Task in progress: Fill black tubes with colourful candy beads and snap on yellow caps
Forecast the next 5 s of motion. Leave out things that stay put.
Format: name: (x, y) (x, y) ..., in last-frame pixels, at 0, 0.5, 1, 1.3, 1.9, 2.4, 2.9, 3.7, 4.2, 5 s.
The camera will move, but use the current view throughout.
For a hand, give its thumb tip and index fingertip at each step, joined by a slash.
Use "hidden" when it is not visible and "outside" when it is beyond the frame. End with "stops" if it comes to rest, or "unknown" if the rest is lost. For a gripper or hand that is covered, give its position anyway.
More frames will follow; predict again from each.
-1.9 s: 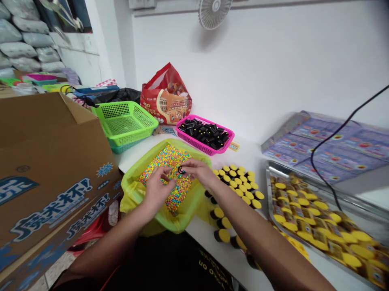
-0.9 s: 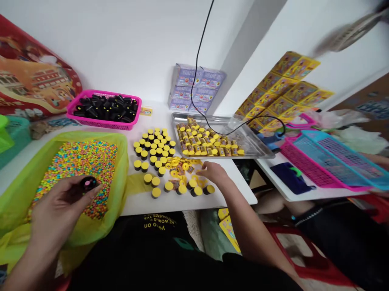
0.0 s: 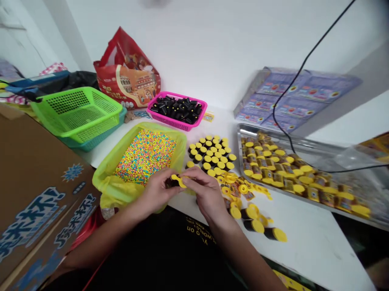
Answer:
black tube: (173, 183) (168, 179) (172, 182) (171, 183) (171, 185) (166, 183) (177, 181) (167, 179) (169, 183) (198, 171)
yellow cap: (179, 180) (171, 177) (170, 173) (171, 176) (173, 178) (169, 176) (179, 172) (170, 170) (172, 174) (200, 167)
left hand: (185, 187)/(180, 183) (181, 182)/(173, 181) (175, 170)/(175, 176) (174, 169)/(171, 176) (170, 168)/(171, 179) (166, 166)/(170, 176) (177, 173)/(175, 179) (167, 176)/(167, 172) (170, 178)/(169, 169) (174, 176)/(172, 173)
right hand: (182, 179)/(182, 178) (170, 169)/(172, 175) (172, 166)/(172, 172) (171, 167)/(170, 174) (169, 187)/(163, 167) (167, 180)/(165, 174) (179, 176)/(177, 169) (167, 177)/(165, 168) (164, 184)/(164, 173) (198, 171)/(196, 165)

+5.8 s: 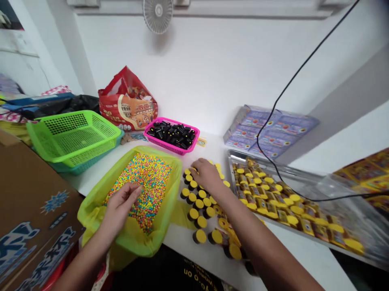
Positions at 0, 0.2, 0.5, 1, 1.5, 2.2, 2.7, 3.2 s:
black tube: hidden hidden hidden (153, 170) (149, 177) (165, 183) (159, 187) (154, 200)
left hand: (145, 189)/(143, 194) (148, 193)/(147, 199) (143, 188)/(140, 198) (122, 179)/(120, 180) (129, 187)/(128, 187) (144, 194)/(144, 191) (143, 194)/(141, 189) (158, 210)/(158, 191)
right hand: (192, 169)/(191, 169) (184, 148)/(185, 146) (177, 143)/(180, 140) (156, 171)/(154, 170) (146, 184)/(144, 178) (164, 186)/(164, 182) (161, 188)/(157, 181) (157, 203)/(154, 195)

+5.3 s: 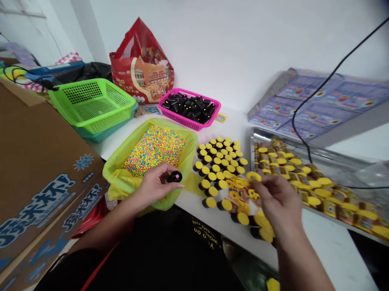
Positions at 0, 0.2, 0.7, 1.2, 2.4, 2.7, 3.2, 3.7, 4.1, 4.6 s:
black tube: (174, 177) (174, 177) (162, 171) (160, 171) (161, 176) (156, 172) (159, 169) (165, 179) (220, 181) (197, 183)
yellow cap: (253, 177) (188, 177) (166, 168) (164, 168) (161, 171) (156, 167) (160, 164) (167, 173) (223, 175) (198, 178)
left hand: (184, 185)/(178, 175) (184, 185)/(177, 175) (175, 175)/(166, 170) (174, 175)/(165, 169) (159, 160)/(159, 170) (153, 158)/(152, 169) (156, 158)/(157, 168) (170, 169)/(164, 175) (182, 171)/(181, 172) (181, 173)/(177, 179)
right hand: (249, 179)/(254, 182) (193, 177)/(194, 176) (164, 166)/(165, 166) (163, 163)/(163, 168) (159, 162)/(162, 163) (156, 160)/(158, 163) (161, 166)/(161, 162) (167, 175)/(168, 168) (217, 181)/(220, 178) (196, 183)/(199, 181)

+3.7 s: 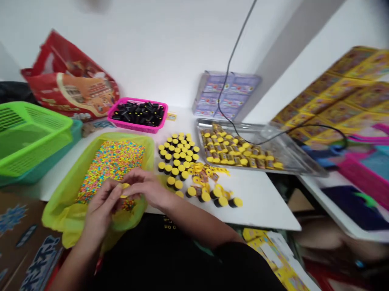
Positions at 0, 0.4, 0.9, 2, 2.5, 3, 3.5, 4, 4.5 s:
black tube: (124, 196) (177, 177) (164, 185) stops
yellow cap: (125, 190) (178, 171) (164, 180) stops
black tube: hidden hidden hidden (151, 117) (129, 159) (120, 165) (129, 163) (126, 163) (125, 178)
left hand: (123, 185)/(122, 192) (137, 182)/(141, 182) (137, 184)/(138, 191) (118, 173)/(119, 184) (82, 177)/(87, 182) (97, 182)/(97, 179) (98, 182)/(95, 178) (107, 182)/(106, 178) (134, 182)/(130, 175)
right hand: (121, 192)/(124, 184) (174, 178)/(176, 175) (162, 186)/(164, 183) (148, 122)/(149, 119) (132, 162)/(129, 162) (120, 169)/(119, 163) (131, 166)/(127, 164) (126, 167)/(121, 162) (148, 172)/(146, 164)

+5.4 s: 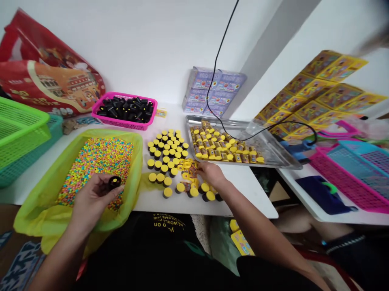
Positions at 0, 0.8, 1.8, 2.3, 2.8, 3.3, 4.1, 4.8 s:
black tube: (113, 184) (112, 184) (109, 190) (98, 192) (93, 194) (95, 197) (84, 195) (95, 196)
yellow cap: hidden (195, 166) (114, 184) (106, 186) (97, 187) (97, 190) (82, 188) (96, 190)
left hand: (125, 187)/(113, 180) (122, 188)/(114, 183) (122, 192)/(114, 188) (114, 191)/(105, 186) (105, 192)/(95, 188) (85, 185)/(94, 189) (70, 184)/(84, 192) (91, 180)/(93, 193)
right hand: (198, 170)/(198, 170) (200, 172)/(198, 172) (108, 180)/(113, 180) (97, 179)/(109, 186) (91, 179)/(103, 187) (87, 179)/(96, 185) (90, 182)/(89, 182) (92, 186)/(96, 186)

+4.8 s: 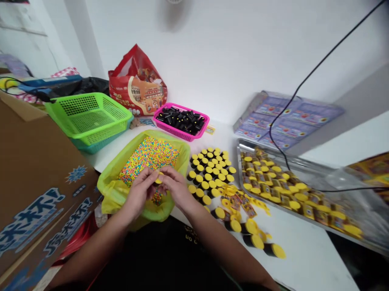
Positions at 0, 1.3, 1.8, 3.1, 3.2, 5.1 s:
black tube: hidden hidden (178, 118) (166, 176) (164, 177) (147, 175)
left hand: (160, 172)/(154, 182) (163, 171)/(163, 183) (146, 164)/(148, 172) (174, 181)/(170, 171) (172, 180)/(169, 171) (151, 180)/(148, 178)
right hand: (158, 176)/(158, 177) (180, 126)/(183, 128) (174, 122)/(177, 121) (182, 184)/(179, 176) (193, 185)/(191, 179) (256, 202)/(261, 210)

